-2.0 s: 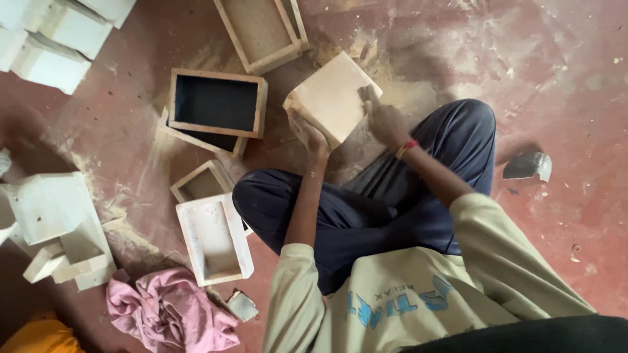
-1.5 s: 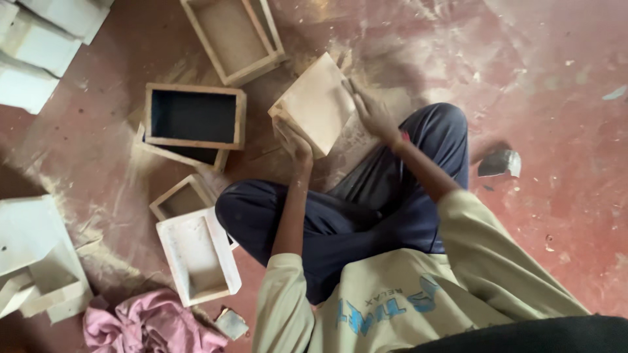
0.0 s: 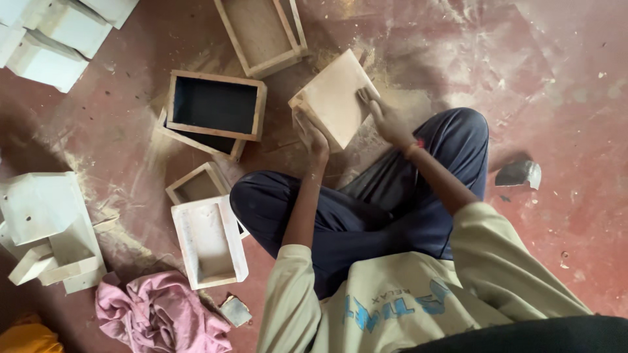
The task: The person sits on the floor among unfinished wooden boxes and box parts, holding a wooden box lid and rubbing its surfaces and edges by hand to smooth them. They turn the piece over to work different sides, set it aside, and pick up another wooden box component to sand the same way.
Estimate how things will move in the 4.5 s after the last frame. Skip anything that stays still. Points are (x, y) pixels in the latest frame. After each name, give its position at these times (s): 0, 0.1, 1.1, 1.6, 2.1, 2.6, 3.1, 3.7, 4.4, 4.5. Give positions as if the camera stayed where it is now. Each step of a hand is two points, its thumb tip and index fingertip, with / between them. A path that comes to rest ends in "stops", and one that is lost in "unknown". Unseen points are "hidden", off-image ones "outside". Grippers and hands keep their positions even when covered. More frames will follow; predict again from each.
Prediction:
plain wooden box: (334, 100) (334, 100) (347, 114) (347, 81) (337, 93) (303, 106) (333, 109) (342, 117) (331, 129) (335, 127)
folded sandpaper piece: (364, 96) (362, 98) (359, 104) (356, 107) (353, 117) (352, 114) (334, 129) (394, 92) (368, 116) (379, 115)
left hand: (289, 113)/(305, 100) (290, 112)/(305, 100) (360, 142)/(337, 125) (334, 100)/(323, 100) (318, 107)/(324, 93) (278, 101)/(292, 99) (295, 105)/(315, 103) (322, 133)/(309, 101) (306, 139)/(292, 108) (306, 138)/(294, 108)
right hand: (371, 103)/(368, 85) (369, 109)/(368, 93) (362, 130)/(362, 114) (361, 124)/(366, 99) (360, 133)/(359, 107) (356, 128)/(356, 105) (341, 146)/(342, 122) (393, 110)/(397, 87) (369, 131)/(369, 115) (383, 122)/(384, 105)

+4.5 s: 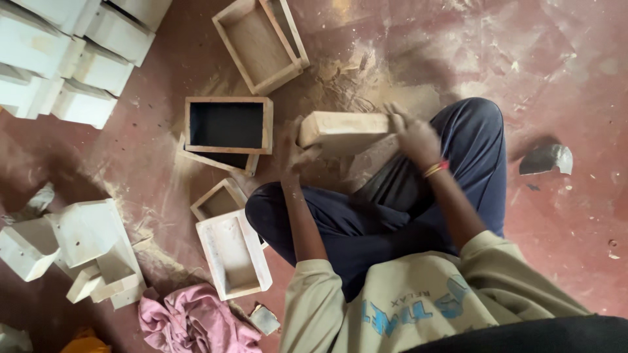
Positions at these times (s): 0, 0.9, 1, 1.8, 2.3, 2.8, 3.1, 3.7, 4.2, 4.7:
plain wooden box: (346, 131) (333, 103) (333, 103) (342, 110) (340, 116) (327, 121) (342, 130) stops
folded sandpaper piece: (391, 115) (340, 133) (340, 136) (374, 90) (437, 97) (362, 131) (365, 143) (369, 95) (349, 124) (383, 105)
left hand: (320, 146)/(304, 118) (331, 118)/(298, 99) (330, 117)/(298, 100) (331, 130)/(307, 110) (305, 135)/(297, 111) (286, 113)/(273, 106) (284, 117)/(266, 121) (349, 142)/(321, 124) (349, 143)/(316, 122) (343, 135)/(326, 121)
right hand: (396, 121)/(396, 104) (348, 149)/(342, 124) (353, 151)/(347, 129) (373, 108)/(371, 87) (420, 109)/(437, 89) (353, 144)/(362, 118) (360, 152)/(358, 124) (374, 136)/(375, 103) (361, 137)/(357, 117) (386, 121)/(384, 99)

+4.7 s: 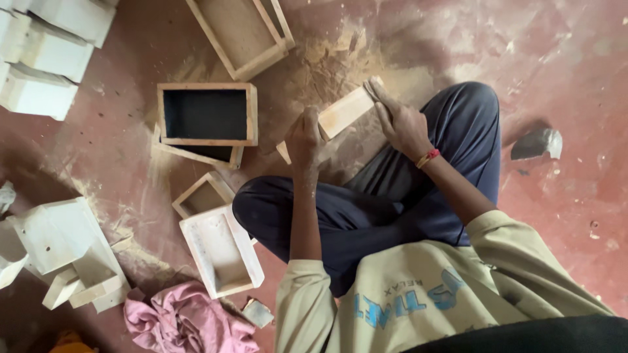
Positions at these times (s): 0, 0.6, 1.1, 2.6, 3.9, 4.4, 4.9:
plain wooden box: (336, 118) (338, 119) (336, 118) (335, 116) (339, 114) (341, 119) (233, 9)
folded sandpaper piece: (373, 89) (369, 99) (347, 117) (362, 85) (341, 112) (394, 71) (370, 77)
left hand: (331, 121)/(314, 107) (350, 132)/(316, 116) (330, 129)/(312, 114) (350, 125)/(305, 98) (345, 124)/(315, 108) (341, 127)/(313, 110) (203, 53)/(206, 50)
right hand: (376, 106)/(374, 82) (377, 125)/(370, 93) (364, 141)/(352, 104) (370, 117)/(352, 80) (371, 124)/(357, 100) (395, 93)/(396, 62) (375, 98)/(373, 69)

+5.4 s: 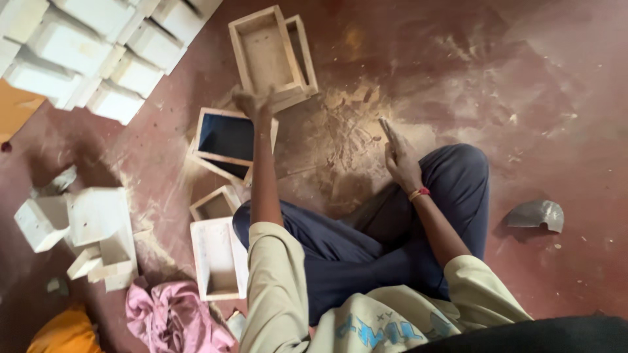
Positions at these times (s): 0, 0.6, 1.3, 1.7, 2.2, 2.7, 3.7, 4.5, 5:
wooden box with dark interior: (234, 137) (233, 138) (317, 139) (339, 149) (343, 149) stops
folded sandpaper piece: (386, 128) (379, 125) (387, 123) (380, 131) (342, 142) (344, 150) (374, 142) (393, 137) (372, 162)
left hand: (255, 72)/(235, 78) (266, 132)/(259, 129) (277, 138)/(286, 130) (299, 144)/(311, 142) (307, 145)/(319, 143) (316, 141)/(330, 143) (318, 139)/(332, 138) (315, 134)/(327, 130) (314, 138)/(321, 130)
right hand: (387, 145)/(387, 121) (384, 143)/(385, 119) (390, 141)/(391, 118) (385, 148)/(384, 126) (352, 161)/(351, 142) (355, 163)/(355, 156) (373, 151)/(377, 149) (398, 151)/(403, 142) (379, 185)/(376, 154)

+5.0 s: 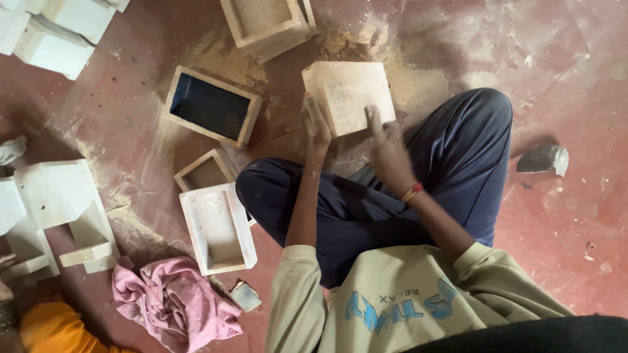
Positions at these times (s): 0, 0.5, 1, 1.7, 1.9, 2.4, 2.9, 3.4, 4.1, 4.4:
wooden box with dark interior: (348, 97) (347, 99) (336, 93) (329, 92) stops
folded sandpaper piece: (372, 116) (381, 114) (350, 114) (370, 109) (383, 101) stops
left hand: (308, 92)/(312, 83) (302, 94)/(318, 89) (289, 93)/(295, 84) (283, 95)/(301, 90) (281, 95)/(300, 97) (283, 97)/(299, 90) (290, 96)/(298, 90) (292, 97)/(301, 91) (291, 94)/(303, 89) (291, 95)/(297, 90)
right hand: (379, 141)/(377, 106) (379, 140)/(380, 107) (360, 132)/(357, 105) (375, 129)/(376, 106) (381, 117)/(383, 98) (379, 126)/(381, 102) stops

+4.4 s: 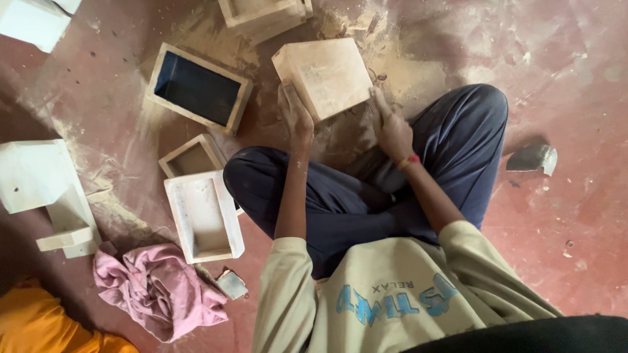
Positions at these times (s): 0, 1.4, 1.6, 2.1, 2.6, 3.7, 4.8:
folded sandpaper piece: (376, 95) (375, 96) (374, 101) (376, 97) (374, 104) (371, 101) (356, 102)
right hand: (375, 113)/(376, 89) (373, 109)/(370, 94) (374, 112)/(374, 94) (373, 110)/(373, 93) (377, 113)/(371, 97) (370, 116)/(369, 96) (362, 132)/(357, 97)

